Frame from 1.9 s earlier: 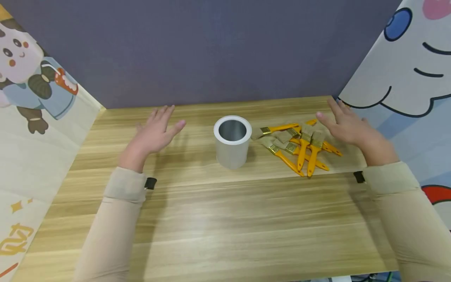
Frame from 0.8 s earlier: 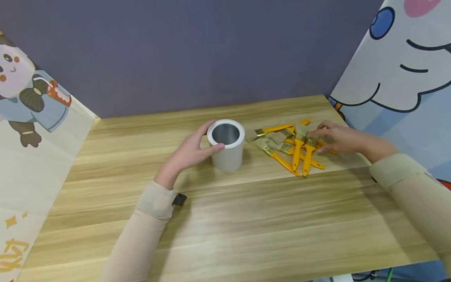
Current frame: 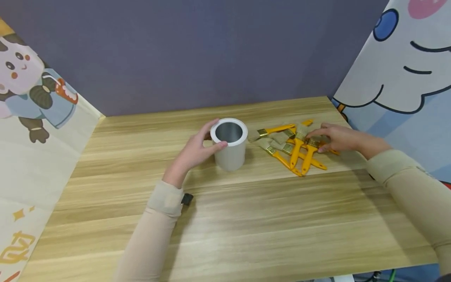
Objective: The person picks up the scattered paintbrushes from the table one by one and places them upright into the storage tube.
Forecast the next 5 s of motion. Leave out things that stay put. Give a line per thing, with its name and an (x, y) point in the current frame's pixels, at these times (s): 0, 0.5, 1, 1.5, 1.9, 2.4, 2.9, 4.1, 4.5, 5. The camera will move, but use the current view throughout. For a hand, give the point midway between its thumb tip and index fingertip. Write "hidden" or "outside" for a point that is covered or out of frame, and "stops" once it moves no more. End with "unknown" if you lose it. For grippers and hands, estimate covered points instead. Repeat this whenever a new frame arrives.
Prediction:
yellow-handled paintbrush: (310, 154) (314, 155) (322, 141) (307, 109) (277, 94) (234, 114) (215, 135) (227, 137) stops
right hand: (315, 146) (327, 151) (338, 136) (325, 103) (294, 87) (248, 104) (220, 126) (237, 112) (277, 105) (302, 128)

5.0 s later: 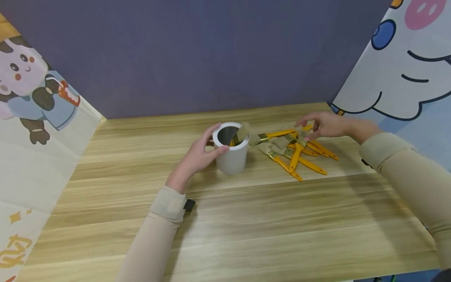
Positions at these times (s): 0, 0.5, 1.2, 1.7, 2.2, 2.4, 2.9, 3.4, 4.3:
yellow-handled paintbrush: (298, 150) (298, 149) (299, 150) (292, 145) (275, 183) (275, 183) (275, 183) (273, 190) (284, 159)
right hand: (302, 133) (303, 144) (306, 146) (306, 143) (305, 123) (300, 135) (286, 181) (288, 204) (302, 157)

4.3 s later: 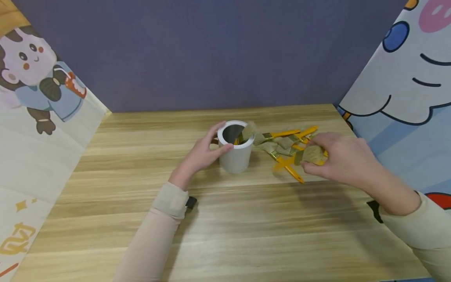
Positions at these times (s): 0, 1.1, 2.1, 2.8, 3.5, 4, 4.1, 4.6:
yellow-handled paintbrush: (295, 159) (256, 86) (230, 134) (233, 139) stops
right hand: (309, 157) (269, 74) (234, 130) (270, 109) (298, 136) (293, 142) stops

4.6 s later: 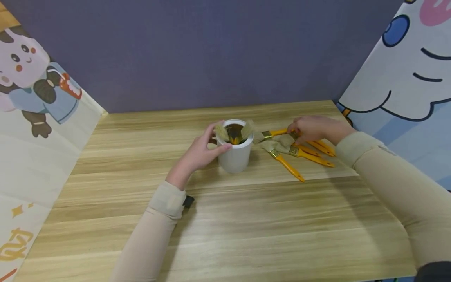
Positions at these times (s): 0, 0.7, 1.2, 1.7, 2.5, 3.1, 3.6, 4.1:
yellow-handled paintbrush: (296, 135) (297, 131) (294, 132) (288, 127) (284, 119) (278, 116) (264, 112) (249, 108)
right hand: (294, 141) (294, 134) (295, 127) (293, 123) (291, 115) (286, 113) (274, 108) (256, 102)

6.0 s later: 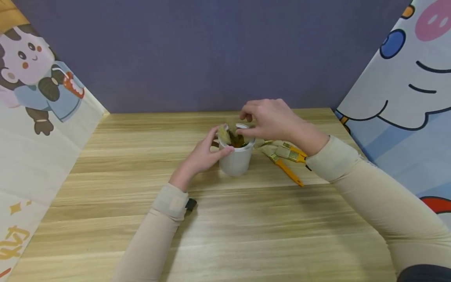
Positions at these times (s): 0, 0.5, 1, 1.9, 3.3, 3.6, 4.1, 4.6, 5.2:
yellow-handled paintbrush: (300, 158) (300, 158) (300, 158) (300, 158) (303, 161) (302, 160) (302, 161) (287, 95) (246, 118)
right hand: (242, 128) (254, 121) (284, 113) (295, 154) (296, 160) (296, 159) (297, 160) (288, 95) (252, 111)

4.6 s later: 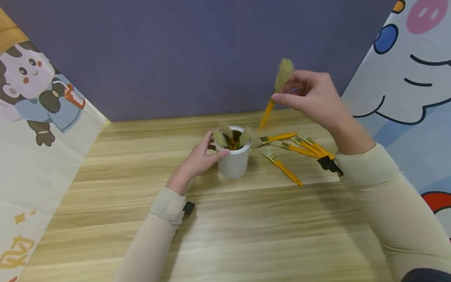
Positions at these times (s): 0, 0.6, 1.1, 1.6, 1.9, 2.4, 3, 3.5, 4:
yellow-handled paintbrush: (276, 96) (240, 120) (236, 142) stops
right hand: (278, 95) (245, 112) (250, 108) (264, 122) (270, 139) (272, 150) (273, 155) (273, 160) (271, 164)

